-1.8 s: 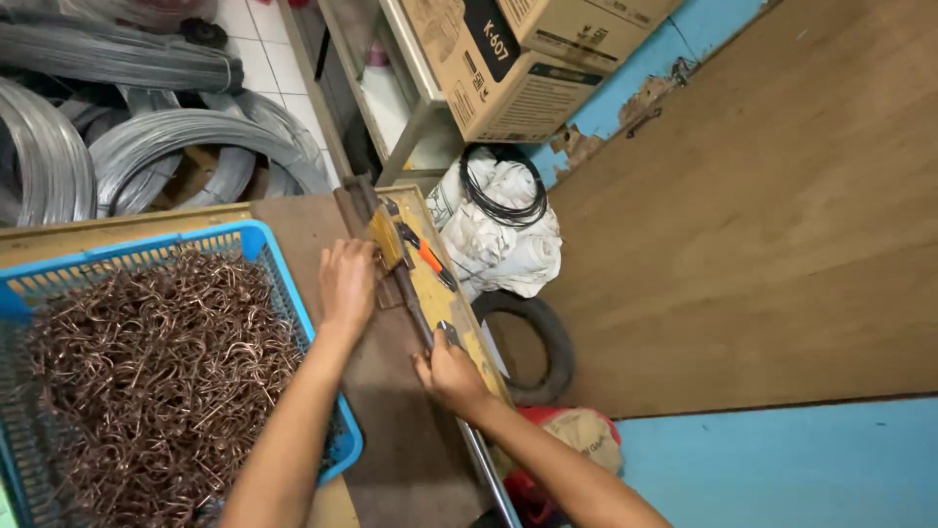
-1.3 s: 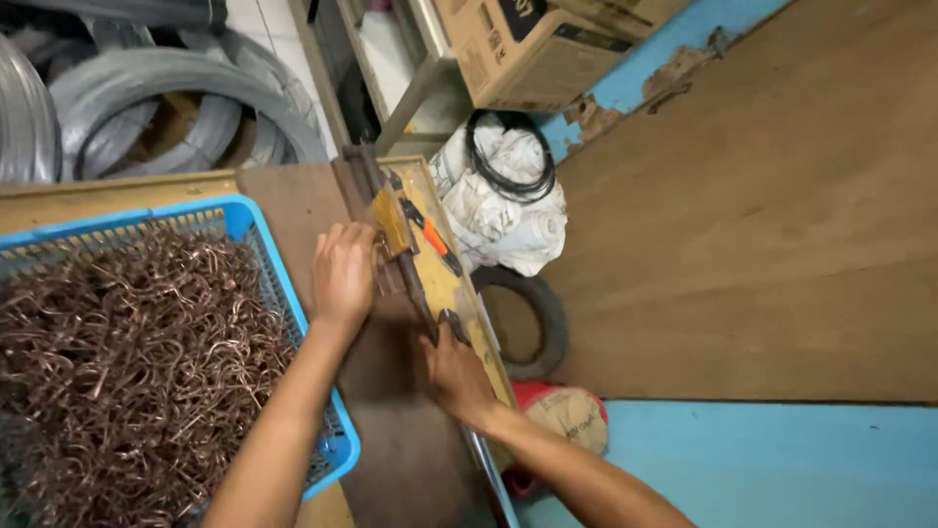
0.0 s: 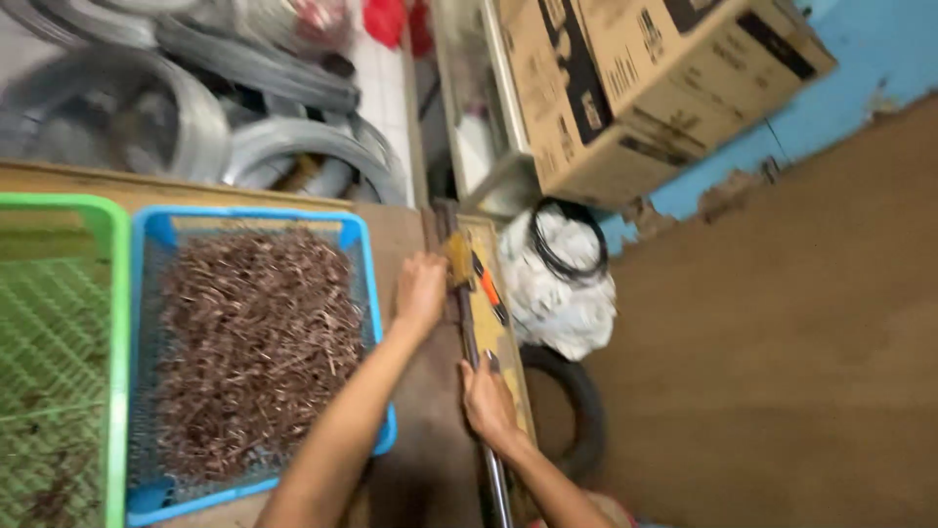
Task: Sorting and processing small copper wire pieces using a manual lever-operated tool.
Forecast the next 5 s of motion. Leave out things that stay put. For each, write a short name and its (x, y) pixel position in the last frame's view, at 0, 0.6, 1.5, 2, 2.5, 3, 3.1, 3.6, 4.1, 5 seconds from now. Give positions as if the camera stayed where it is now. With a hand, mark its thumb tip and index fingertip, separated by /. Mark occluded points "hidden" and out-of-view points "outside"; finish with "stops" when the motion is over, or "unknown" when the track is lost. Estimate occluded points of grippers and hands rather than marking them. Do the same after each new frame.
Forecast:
small copper wire piece: (447, 270) (447, 305) (256, 366) hidden hidden hidden hidden hidden hidden hidden
small copper wire piece: hidden hidden hidden hidden hidden (93, 456) (87, 455) (93, 430) (329, 356) (475, 328)
left hand: (437, 271)/(440, 269) (439, 315)/(440, 309) (269, 362)/(268, 355) (237, 429)/(229, 411) (113, 481)/(96, 463) (104, 478)/(87, 458) (91, 475)/(82, 457) (74, 465)/(16, 443) (302, 382)/(297, 371) (450, 339)/(448, 333)
right hand: (465, 367)/(485, 355) (474, 367)/(488, 372) (456, 374)/(477, 365) (369, 401)/(381, 361) (128, 466)/(104, 439) (101, 479)/(88, 449) (99, 474)/(83, 446) (146, 408)/(146, 397) (368, 355)/(357, 351) (496, 329)/(507, 310)

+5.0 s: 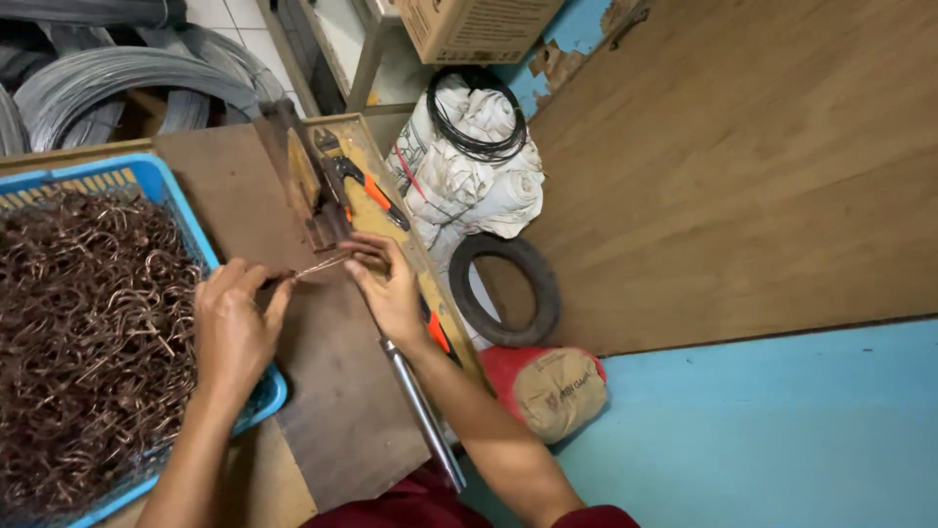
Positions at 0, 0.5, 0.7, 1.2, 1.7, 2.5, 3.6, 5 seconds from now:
long steel lever handle: (368, 305) (366, 306) (370, 290) (374, 282) (377, 287) (362, 308) stops
small copper wire piece: (317, 267) (286, 249) (292, 237) (305, 219) (301, 216) (296, 212) stops
left hand: (290, 289)/(284, 283) (259, 259)/(251, 251) (271, 249)/(267, 245) (291, 231)/(287, 226) (289, 226)/(285, 225) (286, 212)/(284, 206) (291, 213)/(286, 212) (284, 206)/(288, 210)
right hand: (341, 261)/(351, 235) (346, 333)/(349, 326) (343, 298)/(344, 296) (357, 291)/(345, 283) (356, 297)/(345, 285) (350, 329)/(353, 329) (343, 307)/(372, 301) (360, 308)/(376, 308)

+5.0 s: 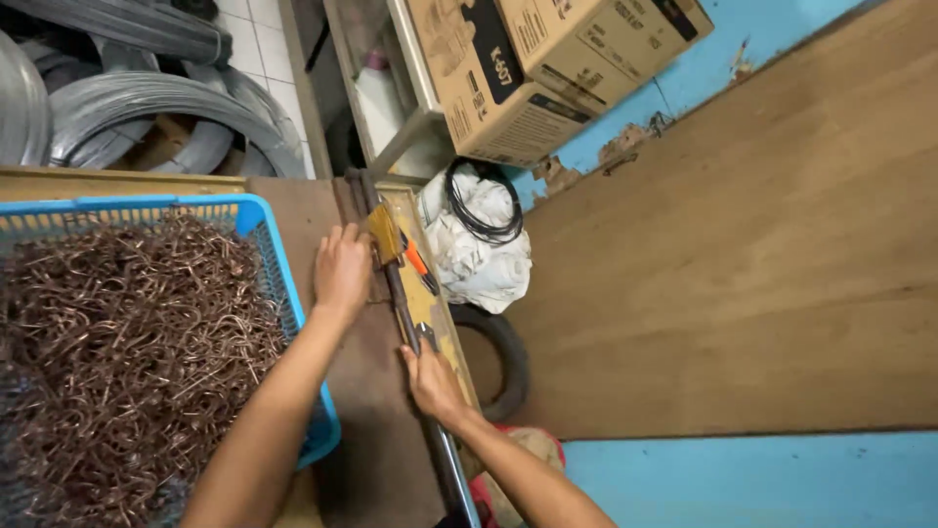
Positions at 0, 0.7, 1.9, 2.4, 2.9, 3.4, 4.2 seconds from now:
long steel lever handle: (415, 349) (443, 338) (411, 364) (420, 380) stops
small copper wire piece: (372, 246) (373, 260) (227, 260) hidden hidden hidden hidden
left hand: (365, 246)/(366, 250) (363, 275)/(359, 243) (248, 288)/(240, 282) (104, 374)/(84, 353) outside outside outside
right hand: (408, 348)/(416, 350) (425, 332)/(435, 340) (404, 361)/(417, 353) (292, 391)/(288, 350) outside outside outside

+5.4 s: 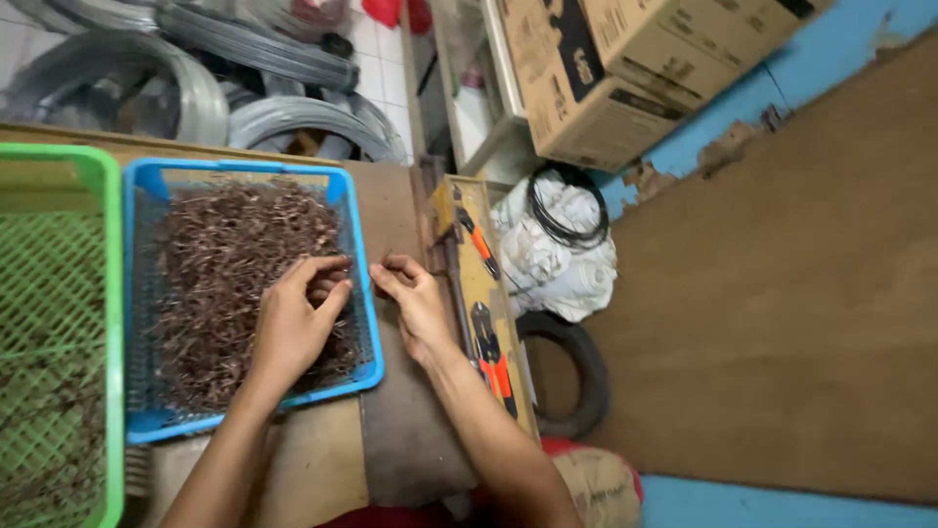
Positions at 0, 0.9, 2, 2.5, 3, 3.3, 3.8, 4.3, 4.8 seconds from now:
long steel lever handle: (466, 334) (472, 328) (495, 301) (478, 324) (479, 327) (472, 317) (470, 321) (466, 327) (475, 336)
small copper wire piece: (361, 274) (418, 257) (427, 227) (435, 223) (434, 224) (434, 215) (440, 213) (435, 228) (423, 263)
left hand: (348, 290)/(345, 267) (412, 267)/(408, 260) (420, 232)/(419, 228) (429, 226)/(425, 221) (426, 227)/(425, 223) (427, 221)/(424, 217) (427, 219)/(432, 218) (427, 230)/(430, 220) (415, 272)/(408, 266)
right hand: (371, 266)/(379, 262) (450, 329)/(469, 320) (478, 304)/(474, 305) (461, 324)/(463, 326) (466, 321)/(474, 331) (463, 316)/(471, 323) (463, 330)/(472, 332) (459, 336)/(466, 341) (464, 336)/(472, 344)

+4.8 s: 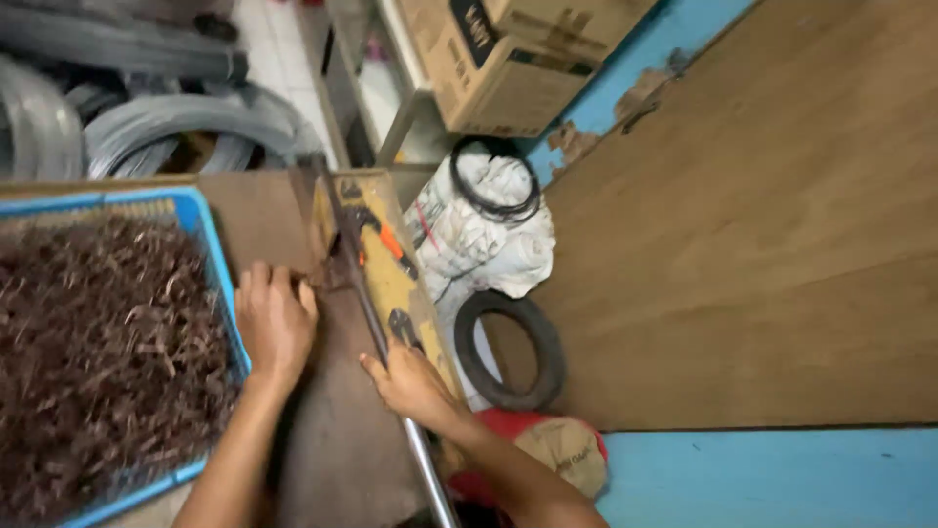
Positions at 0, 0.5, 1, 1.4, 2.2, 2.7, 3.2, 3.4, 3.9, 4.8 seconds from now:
long steel lever handle: (384, 352) (377, 352) (377, 352) (377, 352) (377, 352) (377, 352) (377, 352) (377, 352) (394, 333) (402, 327)
small copper wire piece: (311, 279) (206, 349) hidden hidden hidden hidden hidden hidden hidden hidden
small copper wire piece: hidden hidden hidden hidden hidden outside (242, 347) (308, 335) (339, 253) (325, 239)
left hand: (303, 290)/(292, 285) (210, 359)/(198, 355) (39, 480)/(17, 466) outside outside outside (222, 366)/(232, 354) (293, 346)/(293, 345) (312, 268)/(302, 264) (312, 247)/(306, 247)
right hand: (372, 353)/(387, 358) (351, 375)/(373, 339) (67, 484)/(37, 455) outside outside outside (240, 366)/(269, 343) (299, 365)/(332, 338) (386, 357)/(388, 354) (398, 350)/(396, 351)

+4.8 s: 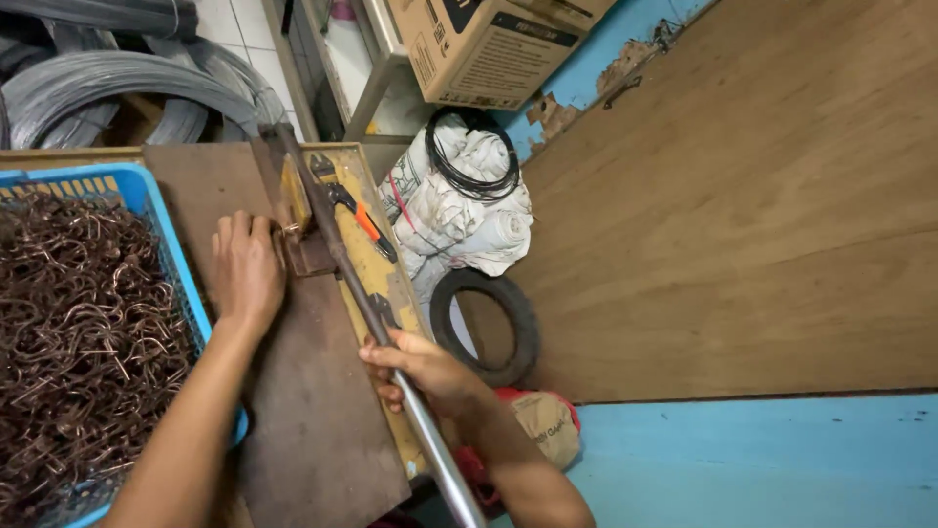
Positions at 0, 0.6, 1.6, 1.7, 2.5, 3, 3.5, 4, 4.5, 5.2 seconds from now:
long steel lever handle: (375, 326) (367, 342) (366, 326) (362, 324) (361, 334) (371, 354) (363, 365) (325, 377) stops
small copper wire piece: (289, 229) (293, 223) (303, 213) (300, 210) (296, 224) (263, 292) outside hidden hidden hidden
left hand: (274, 237)/(267, 238) (281, 225)/(284, 215) (291, 216)/(291, 208) (292, 217)/(292, 204) (294, 233)/(304, 232) (250, 297)/(249, 289) outside outside outside outside
right hand: (372, 352)/(370, 351) (356, 353)/(361, 365) (372, 351)/(379, 346) (371, 354)/(383, 337) (364, 367)/(379, 361) (359, 373)/(379, 357) (355, 372)/(372, 365) (334, 366)/(353, 311) outside outside

